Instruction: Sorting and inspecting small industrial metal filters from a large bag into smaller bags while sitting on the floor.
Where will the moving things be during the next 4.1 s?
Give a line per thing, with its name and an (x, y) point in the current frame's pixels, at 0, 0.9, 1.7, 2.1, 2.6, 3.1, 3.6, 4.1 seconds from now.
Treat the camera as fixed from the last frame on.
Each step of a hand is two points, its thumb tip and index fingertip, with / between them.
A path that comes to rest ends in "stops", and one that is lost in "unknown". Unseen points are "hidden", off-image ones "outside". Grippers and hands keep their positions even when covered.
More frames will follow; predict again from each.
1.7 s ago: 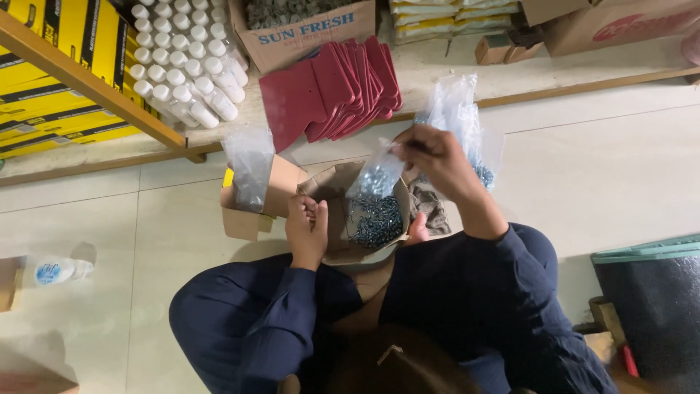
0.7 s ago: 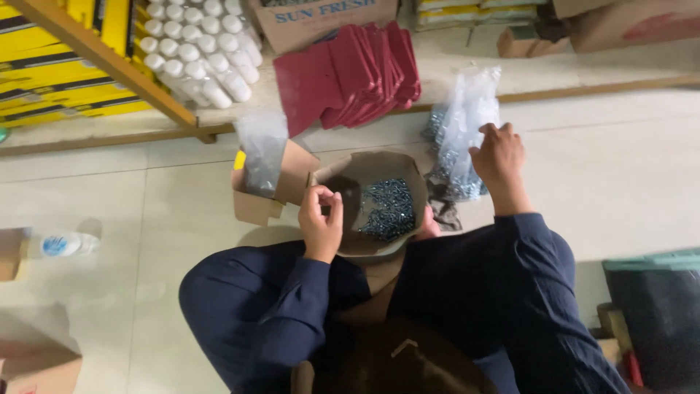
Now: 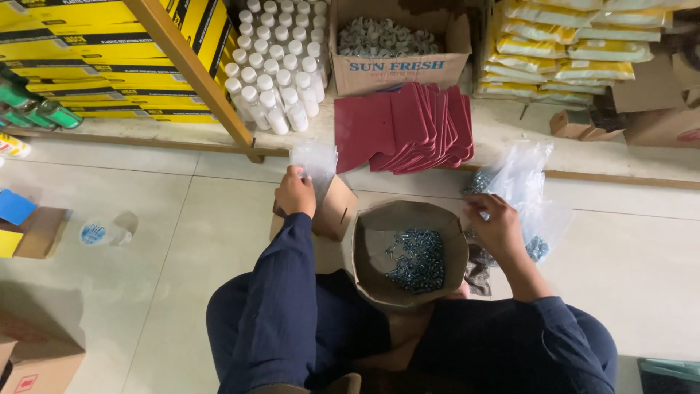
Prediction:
small clear plastic bag: (314, 164) (416, 204) (436, 238) (419, 230) (414, 245) (408, 249) (406, 255) (413, 248)
left hand: (308, 178)/(300, 172) (442, 226)/(430, 216) (436, 244)/(422, 235) (406, 238)/(409, 233) (391, 244)/(392, 244) (403, 256)/(397, 254) (397, 261)/(392, 260) (403, 244)/(399, 250)
right hand: (468, 207)/(465, 199) (446, 219)/(441, 202) (436, 228)/(440, 216) (436, 231)/(431, 225) (425, 236)/(423, 234) (408, 252)/(419, 252) (416, 259)/(413, 244) (429, 242)/(431, 236)

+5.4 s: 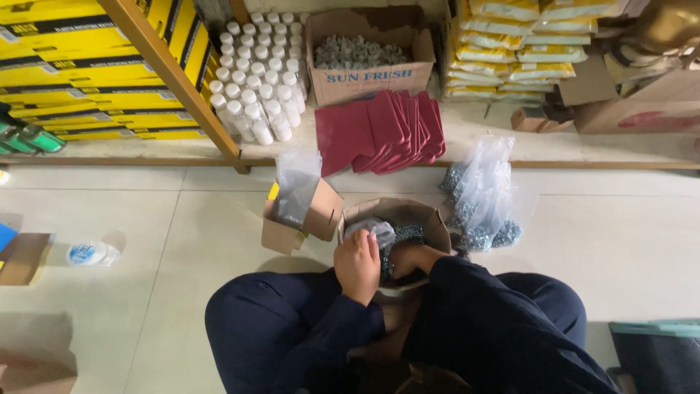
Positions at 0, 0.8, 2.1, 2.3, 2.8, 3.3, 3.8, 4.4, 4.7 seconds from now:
left hand: (373, 235)/(368, 239) (362, 224)/(359, 227) (374, 221)/(369, 231) (375, 223)/(369, 231) (367, 221)/(366, 227) (370, 222)/(369, 231) (369, 221)/(369, 228) (365, 219)/(365, 223) (366, 218)/(365, 224)
right hand: (395, 277)/(397, 269) (402, 209)/(400, 209) (399, 211)/(400, 216) (388, 221)/(393, 223) (400, 210)/(394, 210) (394, 214)/(383, 213) (421, 203)/(404, 206) (408, 204)/(401, 208) (405, 205)/(395, 211)

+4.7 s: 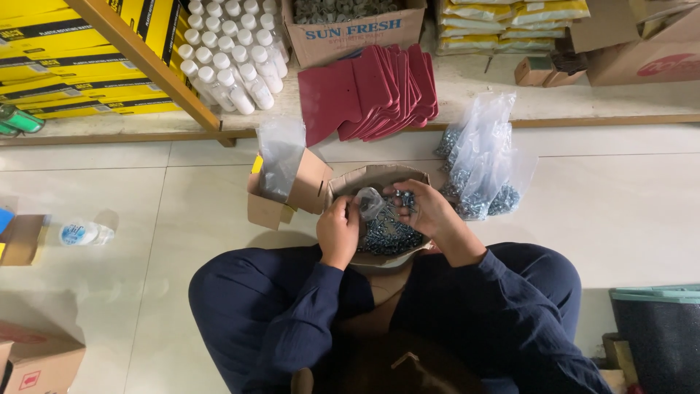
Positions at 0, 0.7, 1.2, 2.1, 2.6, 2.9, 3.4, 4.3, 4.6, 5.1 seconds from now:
handful of small metal filters: (406, 200) (403, 200) (404, 202) (396, 210) (400, 205) (394, 200) (396, 191) (397, 202) (391, 201) (397, 190)
right hand: (396, 183)/(387, 189) (397, 183)/(387, 184) (397, 188)/(390, 184) (382, 196)/(374, 195) (389, 185)/(383, 190) (371, 205)/(372, 200) (400, 195)/(405, 186) (385, 189)/(376, 187) (367, 214)/(368, 200) (398, 190)/(388, 183)

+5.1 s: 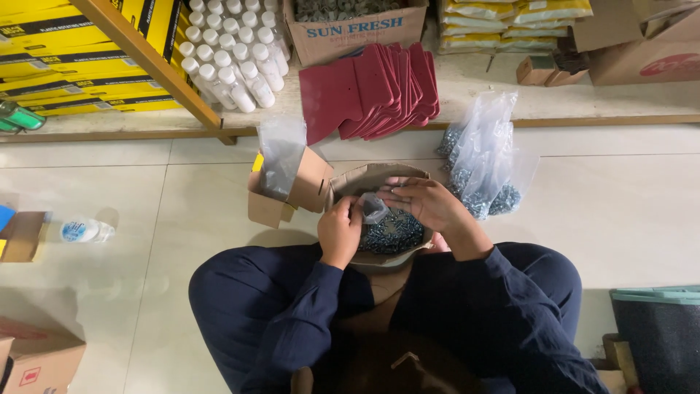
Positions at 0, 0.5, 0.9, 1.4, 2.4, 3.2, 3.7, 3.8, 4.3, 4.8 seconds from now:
handful of small metal filters: (398, 188) (393, 204) (401, 196) (401, 200) (395, 189) (389, 186) hidden hidden hidden hidden
right hand: (399, 189)/(389, 181) (381, 186)/(378, 190) (399, 180)/(386, 185) (398, 187)/(388, 186) (397, 192)/(392, 181) (384, 185)/(375, 176) (376, 197)/(370, 200) (387, 194)/(376, 190) (377, 196)/(371, 199) (386, 183)/(374, 171)

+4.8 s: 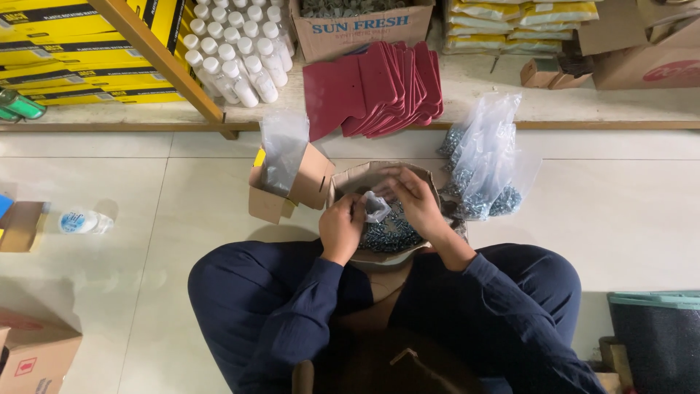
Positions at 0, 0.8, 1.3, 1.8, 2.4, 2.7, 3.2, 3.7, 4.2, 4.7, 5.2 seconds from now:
handful of small metal filters: hidden hidden hidden (398, 222) (411, 208) (417, 205) (404, 207) (400, 210) (407, 197) (409, 204) (412, 204)
left hand: (360, 197)/(361, 206) (355, 197)/(356, 197) (357, 197)/(358, 197) (354, 195)/(357, 196) (351, 192)/(354, 192) (358, 197)/(361, 199) (364, 200)/(363, 204) (360, 198)/(363, 204) (356, 195)/(358, 197) stops
right hand: (390, 181)/(379, 168) (410, 234)/(404, 218) (404, 246)/(406, 237) (387, 215)/(383, 216) (402, 193)/(397, 196) (402, 190)/(402, 190) (391, 190)/(385, 192) (388, 199)/(379, 197) (411, 188)/(397, 184) (405, 189)/(394, 190) (401, 186)/(395, 186)

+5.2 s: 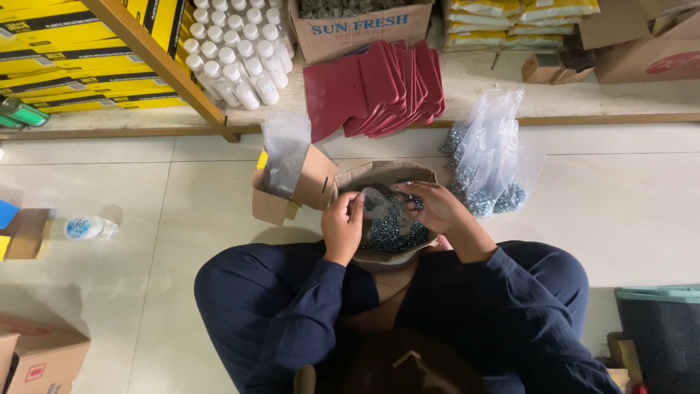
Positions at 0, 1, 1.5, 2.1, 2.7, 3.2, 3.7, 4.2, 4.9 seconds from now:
handful of small metal filters: (415, 202) (410, 203) (411, 197) (398, 200) (407, 200) (414, 202) (402, 193) (406, 196) (405, 205)
right hand: (403, 185)/(397, 185) (403, 187)/(397, 191) (404, 182)/(396, 184) (386, 204)/(375, 198) (402, 189)/(394, 186) (400, 185)/(401, 187) (377, 197)/(383, 195) (402, 183)/(392, 177) (397, 187)/(385, 188)

